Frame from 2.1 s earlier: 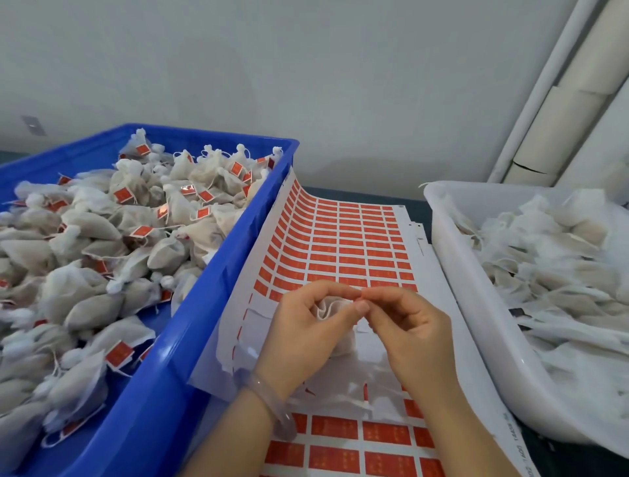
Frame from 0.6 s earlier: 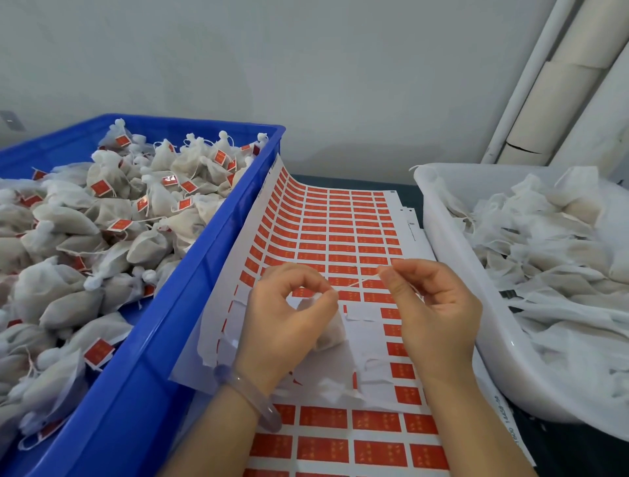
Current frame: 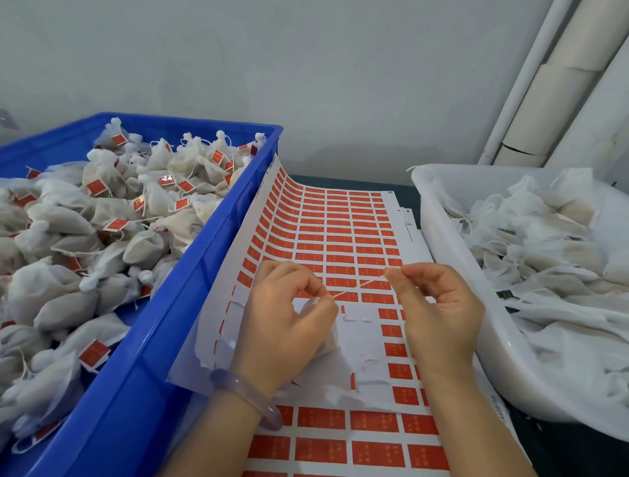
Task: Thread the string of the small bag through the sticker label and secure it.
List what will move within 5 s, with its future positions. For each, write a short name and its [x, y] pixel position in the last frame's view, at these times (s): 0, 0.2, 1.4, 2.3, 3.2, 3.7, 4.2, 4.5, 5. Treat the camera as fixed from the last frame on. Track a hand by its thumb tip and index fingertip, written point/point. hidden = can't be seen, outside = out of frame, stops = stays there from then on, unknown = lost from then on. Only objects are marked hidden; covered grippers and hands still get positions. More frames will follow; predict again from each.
small white drawstring bag: [324, 332] [325, 329] [328, 310] [335, 322] [354, 326] [342, 313] [332, 324] [341, 324] [349, 338]
left hand: [329, 292]/[331, 298] [329, 288]/[332, 294] [353, 295]/[356, 297] [354, 294]/[344, 298] [336, 304]/[335, 296] [332, 292]/[334, 287] [342, 284]/[352, 290] [347, 294]/[359, 294] [361, 303]/[367, 313]
right hand: [390, 265]/[398, 261] [372, 273]/[380, 271] [345, 285]/[336, 292] [358, 293]/[356, 302] [361, 289]/[353, 293] [355, 291]/[346, 287] [334, 305]/[323, 305] [350, 293]/[347, 291] [351, 281]/[353, 289]

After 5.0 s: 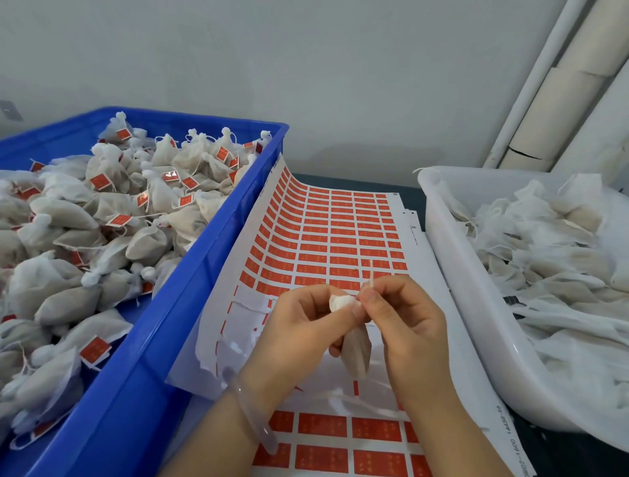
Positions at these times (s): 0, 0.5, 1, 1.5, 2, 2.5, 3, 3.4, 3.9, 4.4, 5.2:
small white drawstring bag: [354, 341] [342, 334] [332, 330] [335, 328] [342, 327] [343, 333] [342, 338] [353, 330] [347, 346] [352, 348] [359, 352]
left hand: [367, 306]/[373, 316] [352, 298]/[360, 300] [336, 291]/[345, 301] [338, 293]/[353, 294] [342, 298]/[364, 312] [338, 291]/[359, 291] [342, 293]/[356, 307] [353, 305]/[353, 298] [344, 347]/[348, 314] [346, 348]/[346, 307] [359, 338]/[362, 322]
right hand: [358, 283]/[359, 292] [358, 303]/[331, 291] [336, 306]/[333, 308] [343, 301]/[343, 304] [340, 289]/[343, 295] [338, 296]/[344, 287] [355, 302]/[357, 308] [358, 291]/[351, 298] [339, 313]/[341, 326] [342, 314]/[343, 326] [348, 308]/[349, 322]

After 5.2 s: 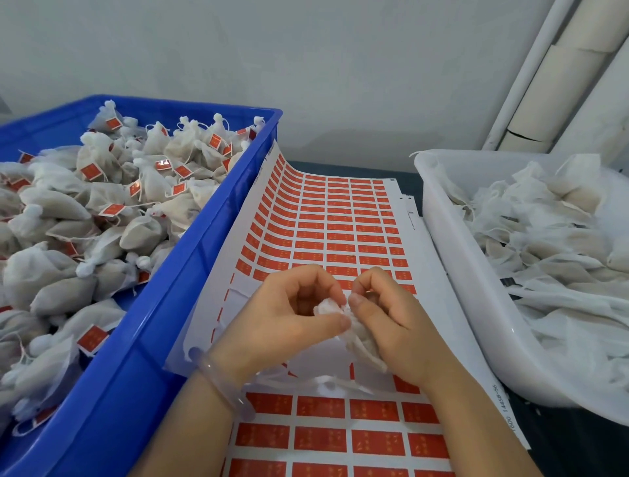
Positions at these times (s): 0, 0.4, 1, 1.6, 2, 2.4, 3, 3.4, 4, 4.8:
small white drawstring bag: [355, 334] [351, 329] [343, 333] [362, 328] [357, 314] [356, 315] [333, 322] [334, 334] [269, 286] hidden
sheet of red stickers: [321, 256] [321, 256] [321, 256] [321, 256] [321, 256] [321, 256] [321, 256] [321, 256] [321, 256] [304, 265]
left hand: [355, 321]/[357, 305] [340, 299]/[343, 300] [345, 297]/[353, 306] [351, 297]/[354, 302] [344, 324]/[345, 321] [347, 331]/[337, 332] [344, 296]/[347, 298] [339, 294]/[341, 310] [257, 238]/[264, 246] [314, 310]/[325, 293]
right hand: [344, 292]/[345, 305] [351, 291]/[348, 298] [359, 274]/[351, 280] [369, 257]/[340, 271] [316, 329]/[328, 284] [328, 337]/[331, 309] [346, 290]/[335, 287] [372, 261]/[368, 276] [415, 248]/[397, 255] [345, 323]/[329, 311]

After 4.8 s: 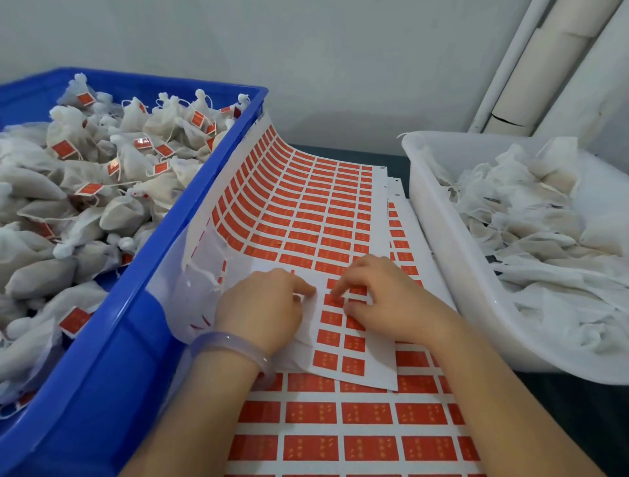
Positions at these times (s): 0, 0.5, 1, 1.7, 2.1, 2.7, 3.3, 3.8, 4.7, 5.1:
white sticker border strip: hidden hidden hidden [338, 328] [337, 308] [333, 322] [330, 334] [335, 322] [340, 304] [332, 335]
left hand: [303, 290]/[314, 273] [295, 287]/[309, 276] [296, 284]/[310, 274] [297, 285]/[311, 274] [298, 285]/[312, 274] [349, 303]/[337, 305] [332, 301]/[333, 312] [335, 299]/[332, 312] [295, 235]/[310, 254] [363, 313]/[342, 324]
right hand: [334, 302]/[319, 291] [324, 313]/[318, 314] [320, 312]/[315, 316] [333, 315]/[332, 314] [332, 302]/[331, 299] [322, 306]/[324, 295] [326, 347]/[311, 340] [346, 322]/[336, 322] [353, 325]/[355, 320] [339, 305]/[335, 303]

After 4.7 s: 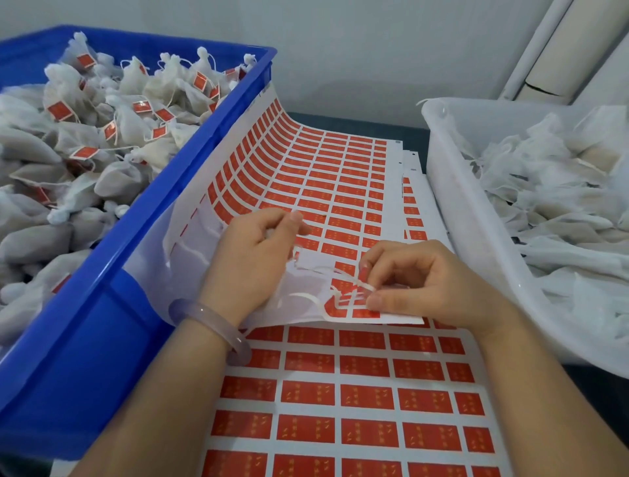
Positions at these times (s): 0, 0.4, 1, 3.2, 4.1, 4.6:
sheet of red stickers: [299, 217] [297, 226] [291, 229] [308, 235] hidden hidden
white sticker border strip: [344, 280] [334, 312] [320, 361] [412, 389] [406, 397] [405, 400]
left hand: [298, 205]/[313, 226] [369, 291]/[345, 302] [347, 305]/[335, 318] [329, 304]/[329, 294] unknown
right hand: [357, 303]/[359, 297] [343, 282]/[339, 279] [317, 374]/[298, 343] [433, 420]/[409, 390] unknown

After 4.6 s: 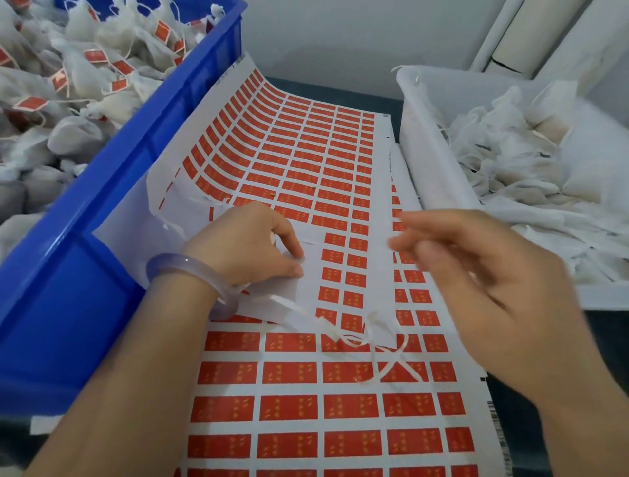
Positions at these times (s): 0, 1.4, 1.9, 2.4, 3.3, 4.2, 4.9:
small white drawstring bag: hidden hidden hidden hidden [263, 241] [295, 239] [306, 247]
sheet of red stickers: hidden [280, 199] [280, 197] [281, 194] [289, 175] stops
red sticker label: hidden [328, 317] [357, 275] [383, 217] [373, 154] [344, 188] [332, 185]
white sticker border strip: [378, 349] [378, 349] [372, 310] [372, 265] [364, 341] stops

